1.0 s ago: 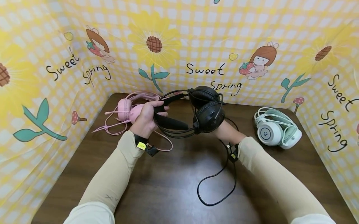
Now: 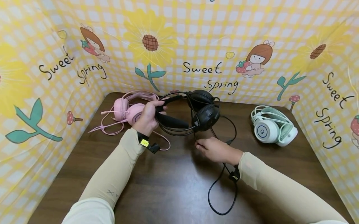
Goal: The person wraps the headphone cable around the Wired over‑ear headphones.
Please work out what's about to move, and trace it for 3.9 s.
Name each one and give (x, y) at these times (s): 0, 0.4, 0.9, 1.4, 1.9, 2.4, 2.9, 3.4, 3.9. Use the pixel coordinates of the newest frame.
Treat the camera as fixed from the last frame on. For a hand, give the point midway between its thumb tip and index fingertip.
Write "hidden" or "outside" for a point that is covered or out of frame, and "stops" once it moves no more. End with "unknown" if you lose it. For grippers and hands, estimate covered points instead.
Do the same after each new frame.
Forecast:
black over-ear headphones: (189, 113) (191, 118) (191, 119) (190, 123) (192, 129) (195, 139) (198, 145) (199, 149) (199, 149)
left hand: (159, 101) (164, 102) (163, 100) (164, 105) (169, 108) (172, 113) (177, 117) stops
right hand: (191, 146) (191, 152) (194, 158) (196, 153) (198, 150) (203, 122) (206, 118) (211, 113) (212, 110)

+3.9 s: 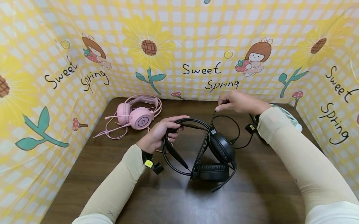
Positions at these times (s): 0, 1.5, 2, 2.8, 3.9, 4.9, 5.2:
black over-ear headphones: (200, 150) (194, 121) (191, 116) (189, 117) (190, 130) (194, 144) (197, 148)
left hand: (179, 120) (162, 101) (158, 99) (156, 100) (164, 110) (171, 120) (175, 122)
right hand: (212, 110) (198, 140) (191, 148) (191, 158) (205, 149) (212, 126) (212, 124)

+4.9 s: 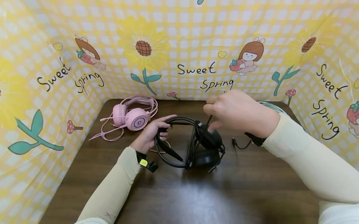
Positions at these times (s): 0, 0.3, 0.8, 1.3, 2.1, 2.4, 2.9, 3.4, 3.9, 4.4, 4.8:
black over-ear headphones: (191, 143) (193, 147) (198, 148) (199, 151) (197, 148) (195, 144) (193, 139) (193, 132) (191, 126) (188, 121) (185, 120)
left hand: (168, 120) (171, 122) (176, 123) (177, 124) (173, 120) (169, 117) (165, 114) (162, 110) (159, 107) (154, 105) (153, 105)
right hand: (207, 125) (208, 122) (209, 116) (210, 109) (208, 114) (204, 119) (200, 124) (209, 129) (192, 132) (191, 141) (184, 146)

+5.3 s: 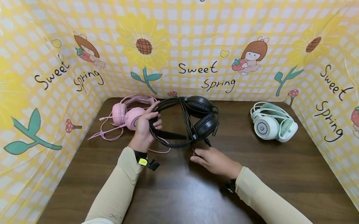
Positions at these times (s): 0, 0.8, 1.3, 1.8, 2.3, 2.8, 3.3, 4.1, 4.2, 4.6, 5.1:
black over-ear headphones: (185, 121) (183, 122) (184, 125) (185, 130) (186, 132) (192, 141) (195, 147) (198, 154) stops
left hand: (153, 106) (152, 107) (153, 110) (156, 114) (159, 115) (166, 119) (171, 123) (175, 126) stops
right hand: (190, 158) (198, 164) (201, 157) (197, 149) (195, 141) (195, 134) (198, 131) (197, 126) (196, 126) (196, 126) (194, 127)

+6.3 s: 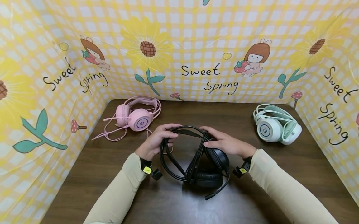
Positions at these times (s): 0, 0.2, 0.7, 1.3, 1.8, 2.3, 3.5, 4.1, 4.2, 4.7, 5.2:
black over-ear headphones: (196, 156) (194, 158) (194, 158) (195, 153) (196, 150) (199, 147) (211, 129) (217, 126) (218, 126) (220, 122) (220, 121)
left hand: (174, 131) (175, 132) (176, 133) (172, 127) (166, 122) (158, 118) (129, 109) (120, 104) (120, 103) (119, 102) (122, 104)
right hand: (195, 134) (194, 136) (195, 136) (199, 132) (201, 130) (206, 129) (221, 120) (227, 117) (228, 117) (229, 114) (229, 113)

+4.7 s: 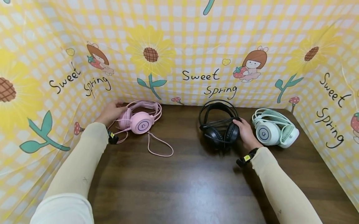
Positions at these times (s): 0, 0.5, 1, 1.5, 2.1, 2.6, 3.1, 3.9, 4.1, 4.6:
pink over-ear headphones: (139, 117) (139, 117) (139, 117) (138, 117) (139, 117) (142, 115) (144, 112) (152, 109) (156, 108) (165, 106)
left hand: (121, 105) (125, 107) (127, 108) (127, 109) (129, 110) (130, 108) (126, 107) (133, 106) (135, 106) (142, 106)
right hand: (229, 117) (228, 117) (226, 117) (226, 118) (233, 117) (233, 118) (234, 118) (237, 115) (237, 116) (237, 113)

